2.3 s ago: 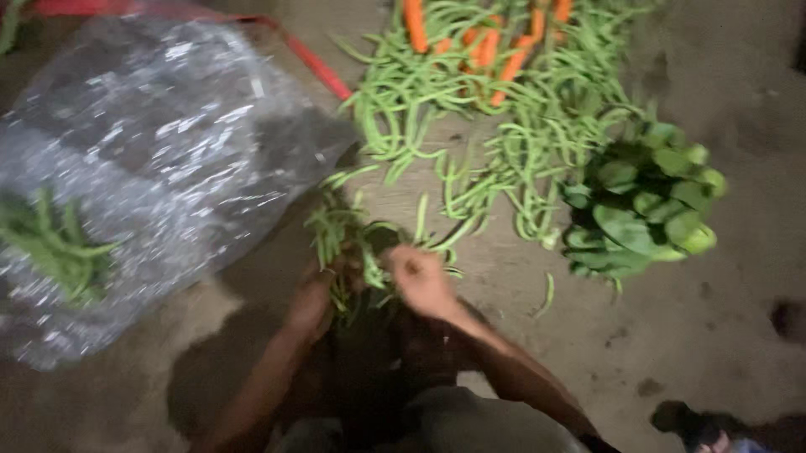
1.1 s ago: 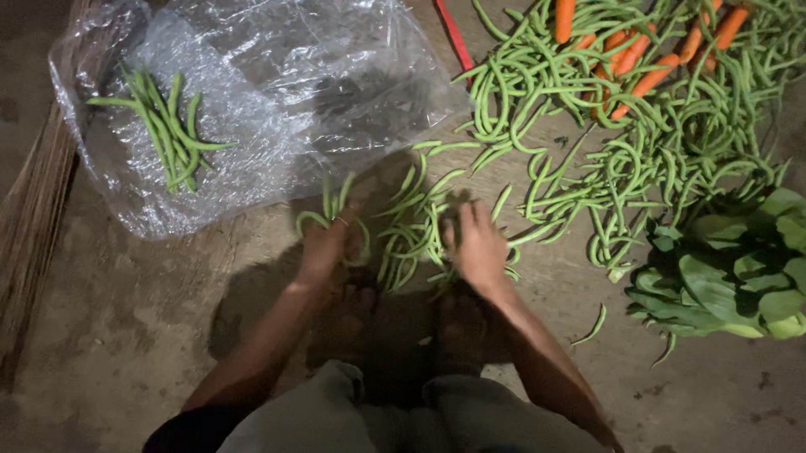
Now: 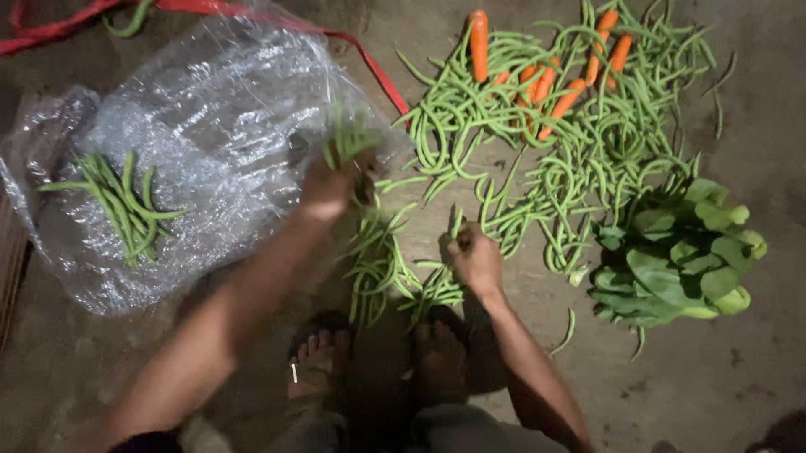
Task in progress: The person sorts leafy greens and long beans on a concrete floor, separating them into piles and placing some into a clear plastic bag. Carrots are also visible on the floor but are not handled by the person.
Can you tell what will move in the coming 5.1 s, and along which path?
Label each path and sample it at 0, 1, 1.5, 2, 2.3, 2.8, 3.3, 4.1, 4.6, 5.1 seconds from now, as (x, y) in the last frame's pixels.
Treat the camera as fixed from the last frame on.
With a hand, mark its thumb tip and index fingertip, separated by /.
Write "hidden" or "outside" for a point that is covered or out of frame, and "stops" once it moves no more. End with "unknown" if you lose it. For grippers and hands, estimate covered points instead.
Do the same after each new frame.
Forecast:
handful of green beans: (346, 145) (123, 173) (124, 203) stops
handful of green beans: hidden hidden hidden hidden hidden (399, 249) (447, 262) (514, 242) (487, 235) (421, 253)
left hand: (367, 164)/(370, 172) (156, 192)/(128, 176) (360, 310)/(345, 283) (334, 305)/(338, 276) (303, 273)/(307, 253) (339, 324)/(359, 306) (343, 312)/(359, 289) (352, 293)/(376, 267) (390, 256)/(391, 248) unknown
right hand: (453, 238)/(467, 233) (413, 277)/(411, 266) (461, 254)/(458, 238) (417, 224)/(410, 206) (412, 207)/(410, 194) (402, 267)/(400, 256) (442, 270)/(449, 256) (505, 237)/(518, 238) (503, 224)/(502, 221) (420, 252)/(420, 230)

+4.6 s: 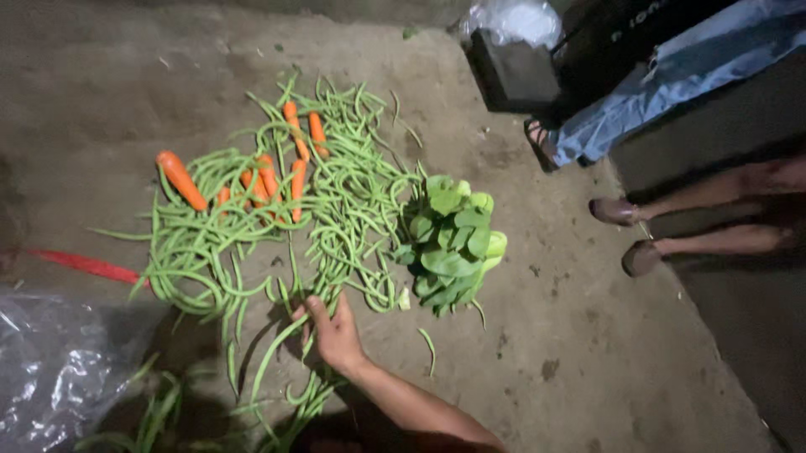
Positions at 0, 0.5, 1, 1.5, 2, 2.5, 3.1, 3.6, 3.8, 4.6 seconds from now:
handful of green beans: (306, 321) (253, 385) (261, 414) (272, 395) outside outside hidden hidden hidden hidden
right hand: (308, 305)/(308, 302) (245, 389)/(232, 367) (251, 404)/(249, 407) (268, 386)/(259, 402) (242, 432)/(212, 438) (264, 426)/(241, 431) (274, 432)/(261, 421) (223, 366)/(227, 354) (237, 337)/(233, 334) (241, 294)/(229, 279)

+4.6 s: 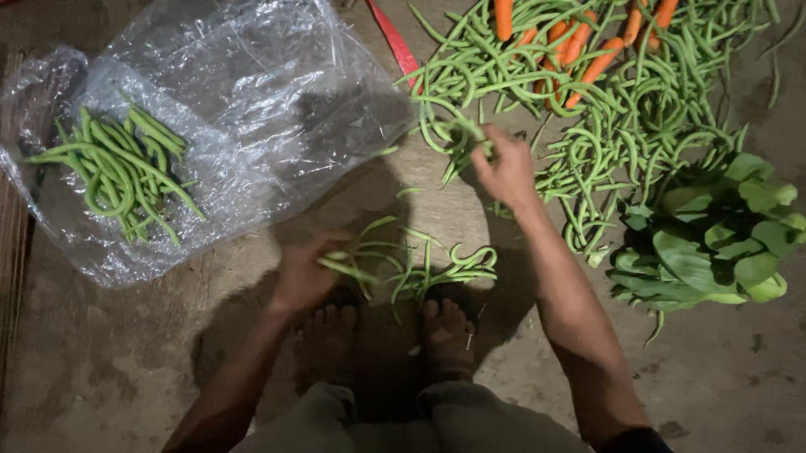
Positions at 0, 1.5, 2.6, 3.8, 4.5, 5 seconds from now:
handful of green beans: (346, 264) (355, 261) (343, 263) (114, 153) (138, 167) hidden
left hand: (338, 261)/(344, 238) (366, 279)/(383, 260) (369, 252)/(370, 247) (153, 173)/(59, 141) (390, 314)/(372, 308) (363, 298)/(362, 272)
right hand: (479, 149)/(479, 128) (459, 209)/(467, 179) (459, 244)/(455, 222) (436, 276)/(440, 260) (447, 226)/(443, 227) (396, 237)/(399, 208)

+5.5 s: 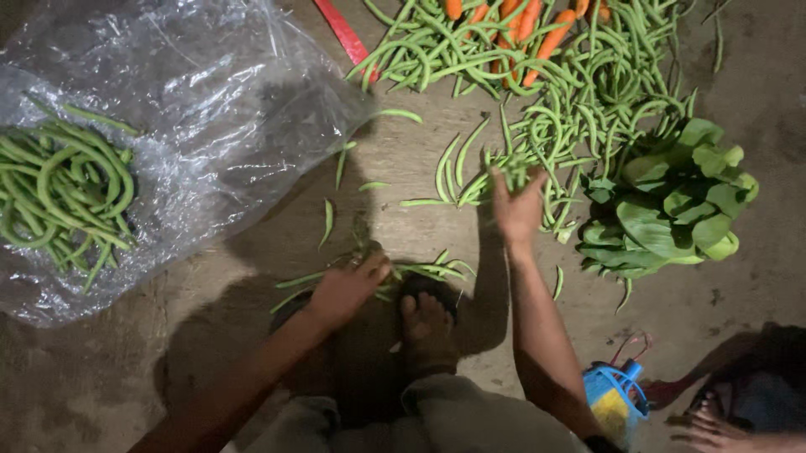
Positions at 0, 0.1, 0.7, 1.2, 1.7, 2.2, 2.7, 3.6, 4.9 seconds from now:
handful of green beans: (514, 170) (487, 151) (422, 210) (458, 158) (464, 136) (429, 91) (399, 156) (417, 155) (421, 159)
left hand: (363, 289)/(381, 269) (358, 283)/(371, 264) (318, 263)/(320, 257) (308, 230)/(297, 210) (306, 231)/(296, 211) (351, 100)/(362, 80) (379, 158)/(388, 140) (325, 242)/(332, 233) (375, 195)/(379, 187)
right hand: (495, 175)/(528, 165) (465, 175)/(500, 157) (409, 212)/(421, 203) (455, 169)/(461, 150) (450, 150)/(460, 138) (418, 123)/(411, 113) (396, 162)/(390, 128) (386, 162)/(402, 153) (406, 175)/(419, 157)

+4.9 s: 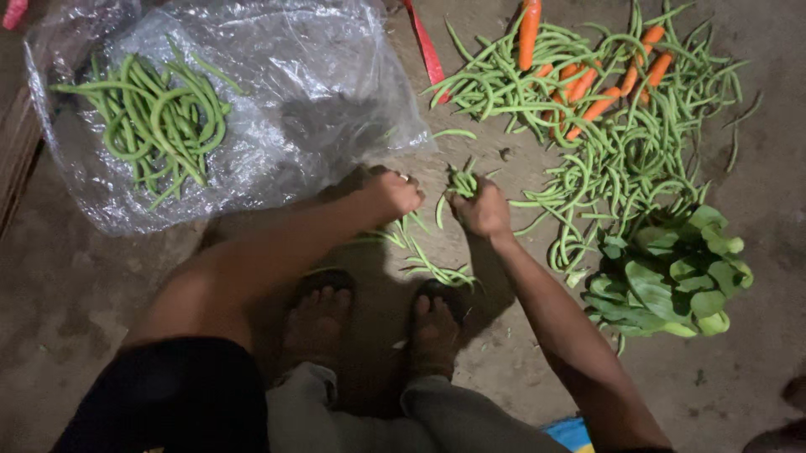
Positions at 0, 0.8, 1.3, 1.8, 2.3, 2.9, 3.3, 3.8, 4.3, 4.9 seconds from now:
handful of green beans: (462, 184) (442, 159) (377, 112) (185, 103) (203, 84) (206, 110) hidden hidden hidden hidden
small bunch of green beans: hidden hidden hidden hidden hidden hidden (490, 216) (483, 218) (469, 229) (461, 191)
small bunch of green beans: hidden hidden hidden hidden hidden hidden hidden hidden (398, 223) (389, 175)
left hand: (418, 203)/(423, 196) (460, 150)/(457, 137) (382, 104)/(381, 99) (241, 99)/(231, 46) (253, 93)/(223, 52) (376, 251)/(398, 237) (353, 220)/(386, 209) (350, 209)/(367, 186) (397, 236)/(401, 215) (379, 192)/(382, 173)
right hand: (448, 193)/(462, 181) (482, 146)/(450, 151) (467, 158)/(456, 142) (435, 217)/(437, 205) (435, 254)/(450, 216) (433, 285)/(431, 269) (483, 237)/(484, 226) (485, 240)/(490, 224) (474, 239)/(473, 226) (469, 202)/(480, 183)

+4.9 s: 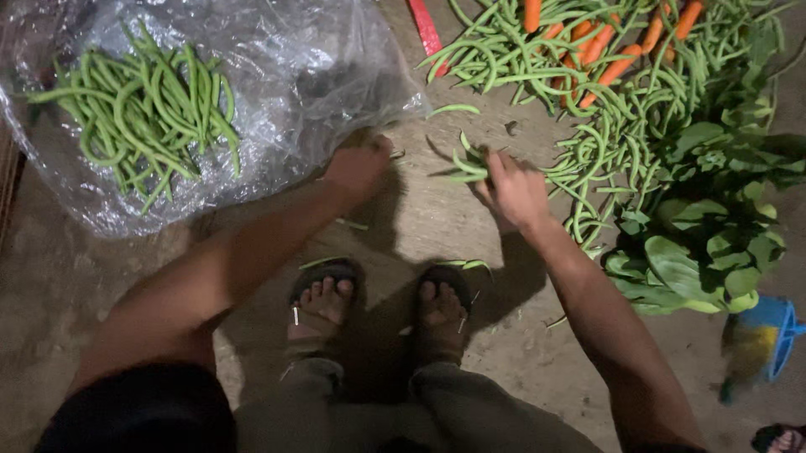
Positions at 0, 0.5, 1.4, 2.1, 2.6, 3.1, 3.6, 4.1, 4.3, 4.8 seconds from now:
small bunch of green beans: (469, 169) (463, 130) (470, 268) (442, 243) (261, 106) (242, 107) hidden hidden hidden hidden
small bunch of green beans: (390, 156) (356, 176) (351, 234) (317, 247) (324, 227) (190, 95) hidden hidden hidden hidden
handful of green beans: hidden hidden hidden hidden hidden hidden (504, 62) (462, 106) (468, 135) (540, 117)
left hand: (381, 175)/(382, 154) (363, 196)/(373, 169) (341, 248)/(330, 237) (306, 248)/(302, 244) (339, 211)/(337, 200) (188, 58)/(205, 72) (300, 126)/(297, 106) (287, 113)/(288, 78) (409, 161)/(412, 142) (542, 118)/(550, 114)
right hand: (476, 181)/(488, 160) (458, 145)/(474, 108) (480, 283)/(481, 252) (454, 247)/(441, 232) (267, 111)/(281, 75) (402, 183)/(400, 181) (514, 114)/(520, 100) (476, 127)/(468, 89) (477, 138)/(476, 125) (527, 131)/(521, 120)

